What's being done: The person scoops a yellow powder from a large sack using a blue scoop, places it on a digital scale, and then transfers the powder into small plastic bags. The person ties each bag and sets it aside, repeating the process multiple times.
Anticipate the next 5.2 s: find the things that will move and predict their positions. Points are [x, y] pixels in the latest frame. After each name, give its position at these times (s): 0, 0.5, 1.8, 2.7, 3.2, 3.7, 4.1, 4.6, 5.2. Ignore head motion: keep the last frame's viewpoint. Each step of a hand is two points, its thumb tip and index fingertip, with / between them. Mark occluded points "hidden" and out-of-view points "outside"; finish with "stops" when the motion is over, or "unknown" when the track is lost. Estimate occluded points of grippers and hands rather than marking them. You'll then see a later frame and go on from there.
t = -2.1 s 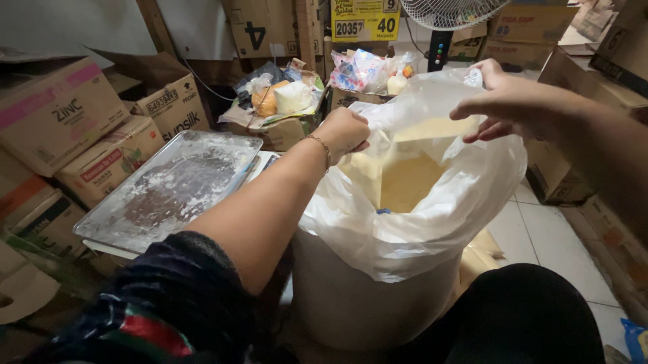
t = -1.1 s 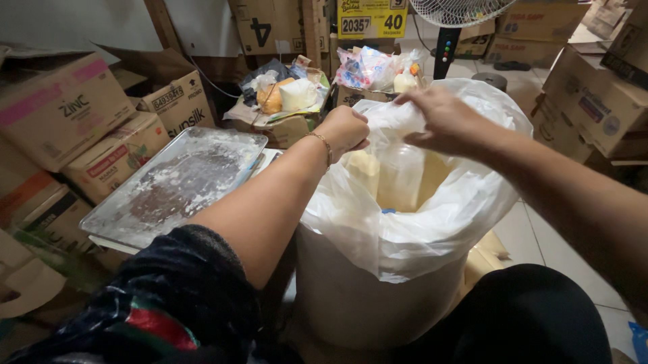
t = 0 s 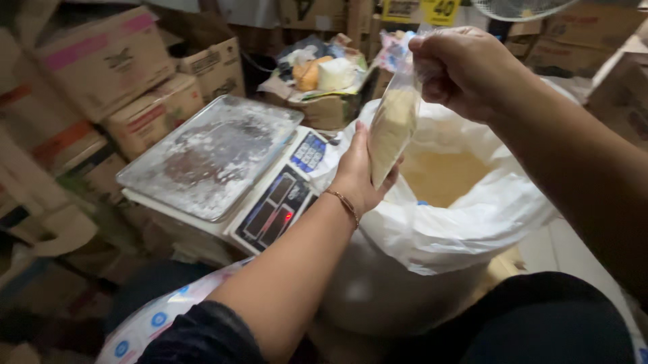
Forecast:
small clear bag filled with yellow powder: [393, 126] [219, 115] [225, 144] [213, 157] [213, 157] [213, 157] [213, 157] [213, 157] [202, 154]
clear plastic bag, mostly empty: hidden hidden hidden [392, 208] [274, 289] [223, 307] stops
blue plastic scoop: [421, 203] hidden hidden hidden hidden hidden hidden [424, 148] [406, 140]
left hand: [358, 122]/[390, 130] [239, 132]/[218, 116] [242, 164]/[223, 124] [371, 216]/[328, 142] [232, 266]/[215, 274] [191, 303]/[187, 296] [190, 293]/[184, 290] [207, 275]/[200, 267] [263, 154]/[254, 134]
right hand: [418, 40]/[438, 57] [254, 73]/[255, 87] [290, 143]/[304, 155] [372, 159]/[373, 159] [430, 179]/[435, 180] [398, 203]/[401, 196] [414, 188]/[420, 197] [462, 158]/[453, 168] [444, 155]/[433, 158]

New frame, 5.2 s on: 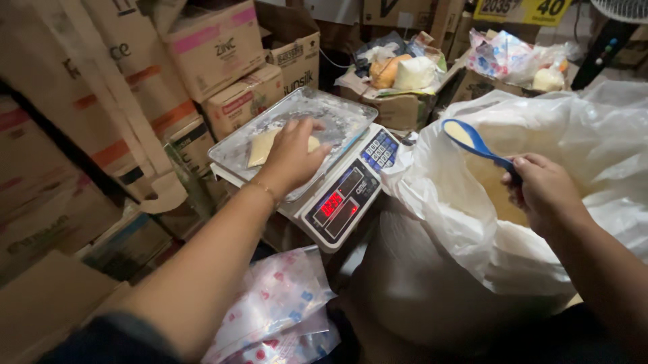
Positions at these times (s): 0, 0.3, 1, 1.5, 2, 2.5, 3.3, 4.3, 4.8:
small clear bag filled with yellow powder: [271, 146] [270, 136] [299, 142] [296, 145] [284, 147] stops
blue plastic scoop: [474, 143] [424, 132] [352, 122] [330, 125] [344, 129] [378, 127] [458, 127] [512, 178] [506, 219]
left hand: [327, 149]/[319, 129] [347, 126]/[332, 121] [327, 111]/[322, 113] [275, 133]/[275, 124] [263, 163]/[262, 145] [281, 188]/[283, 186] [285, 187]/[287, 184] [435, 282]/[440, 249] [412, 265]/[417, 237]
right hand: [518, 160]/[505, 163] [471, 143]/[459, 151] [382, 118]/[380, 126] [352, 103]/[358, 111] [383, 115]/[378, 122] [423, 124]/[418, 136] [521, 137]/[516, 145] [562, 197]/[554, 215] [491, 179]/[508, 159]

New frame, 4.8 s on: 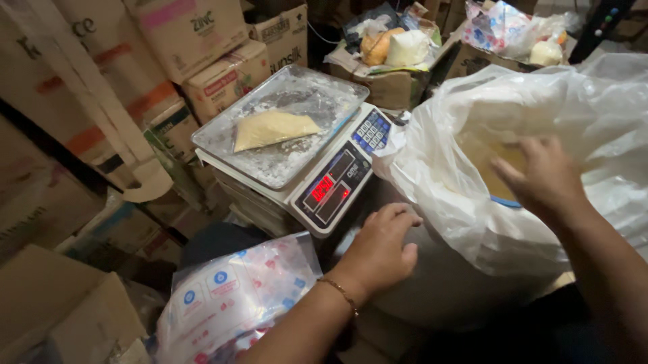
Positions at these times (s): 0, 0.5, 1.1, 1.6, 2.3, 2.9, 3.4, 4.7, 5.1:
small clear bag filled with yellow powder: [274, 128] [264, 125] [328, 48] [575, 156] [579, 188] [583, 187] [580, 183] [588, 169] [616, 159]
left hand: [410, 250]/[416, 222] [363, 224]/[360, 219] [338, 154]/[339, 147] [534, 83]/[518, 68] [529, 152]/[516, 132] [533, 157]/[520, 139] [567, 139]/[556, 131] [566, 84]/[558, 117] [626, 87]/[622, 90]
right hand: [492, 162]/[510, 141] [318, 107]/[321, 115] outside [552, 63]/[557, 55] [598, 160]/[600, 149] [614, 148]/[613, 146] [548, 161]/[528, 148] [590, 130]/[559, 99] [552, 138]/[536, 114]

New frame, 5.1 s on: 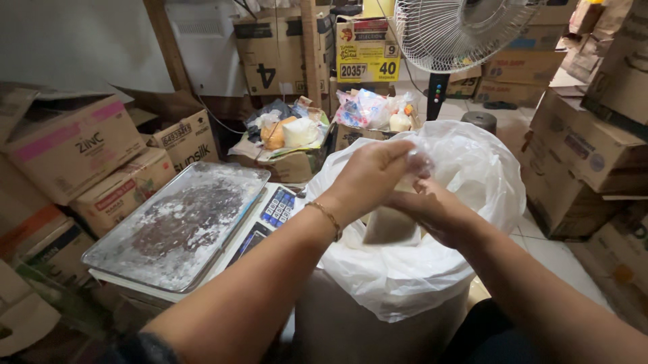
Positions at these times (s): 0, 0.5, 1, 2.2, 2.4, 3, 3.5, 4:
small clear bag filled with yellow powder: [393, 220] [395, 227] [397, 233] [361, 228] [370, 223] [411, 225] [385, 237] [382, 250]
left hand: [414, 159]/[417, 159] [410, 201]/[408, 209] [402, 170]/[401, 177] [391, 200]/[377, 210] [391, 194]/[383, 190] [407, 161]/[402, 166] [371, 198]/[371, 196] [381, 211]/[381, 208]
right hand: [388, 199]/[379, 181] [380, 212]/[379, 212] [378, 182]/[394, 156] [415, 196]/[420, 216] [416, 191]/[418, 210] [413, 175]/[401, 170] [379, 194]/[383, 195] [387, 218]/[391, 205]

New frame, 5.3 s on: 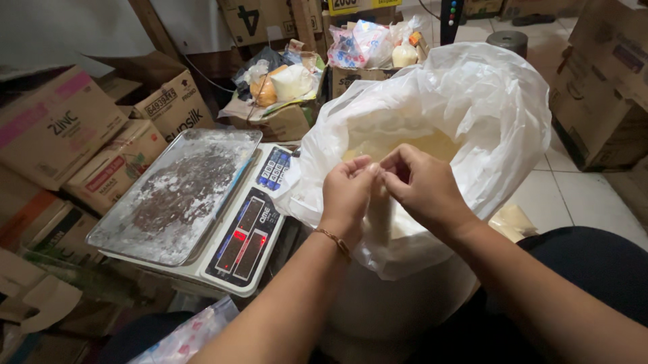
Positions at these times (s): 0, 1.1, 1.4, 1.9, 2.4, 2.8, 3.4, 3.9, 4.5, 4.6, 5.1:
small clear bag filled with yellow powder: [379, 210] [387, 209] [402, 209] [411, 191] [638, 123] [511, 224] hidden hidden hidden hidden hidden
clear plastic bag, mostly empty: hidden hidden hidden hidden hidden hidden hidden outside [240, 309] [267, 288] [332, 271]
left hand: [377, 166]/[370, 159] [383, 175]/[391, 179] [402, 177]/[405, 183] [394, 138]/[408, 150] [416, 155]/[403, 133] [339, 182]/[327, 160] [226, 201]/[223, 181] [99, 264]/[96, 245] [239, 266]/[246, 265] [259, 247]/[263, 253] [338, 236]/[319, 243]
right hand: [387, 173]/[390, 170] [391, 160]/[396, 179] [408, 154]/[407, 172] [409, 182]/[400, 153] [624, 131]/[608, 142] [517, 208]/[515, 198] [485, 82]/[479, 67] [235, 307]/[241, 318] [266, 232]/[266, 240] [298, 221]/[291, 229] [327, 246]/[335, 248]

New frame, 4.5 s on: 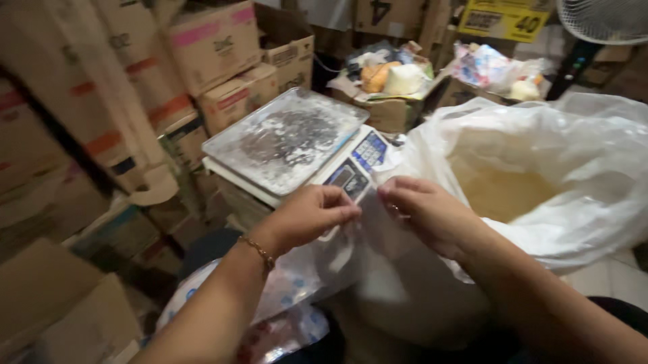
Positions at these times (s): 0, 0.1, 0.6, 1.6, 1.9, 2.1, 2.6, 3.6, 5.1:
clear plastic bag, mostly empty: [339, 248] [370, 239] [435, 247] [433, 243] [411, 246] [428, 249] [404, 257] [375, 247] [389, 217]
blue plastic scoop: [475, 199] [475, 199] [475, 199] [475, 199] [475, 199] [475, 199] [475, 199] hidden [478, 213]
left hand: [356, 211]/[356, 213] [379, 201]/[375, 209] [460, 217]/[430, 220] [428, 207]/[414, 213] [407, 204]/[408, 198] [425, 222]/[436, 229] [403, 218]/[407, 222] [369, 220]/[381, 224] [372, 188]/[386, 190]
right hand: [386, 192]/[379, 199] [420, 192]/[407, 197] [436, 225]/[442, 229] [449, 211]/[457, 205] [432, 252]/[400, 231] [449, 238]/[427, 221] [419, 263]/[409, 264] [476, 189]/[484, 180] [432, 187]/[436, 182]

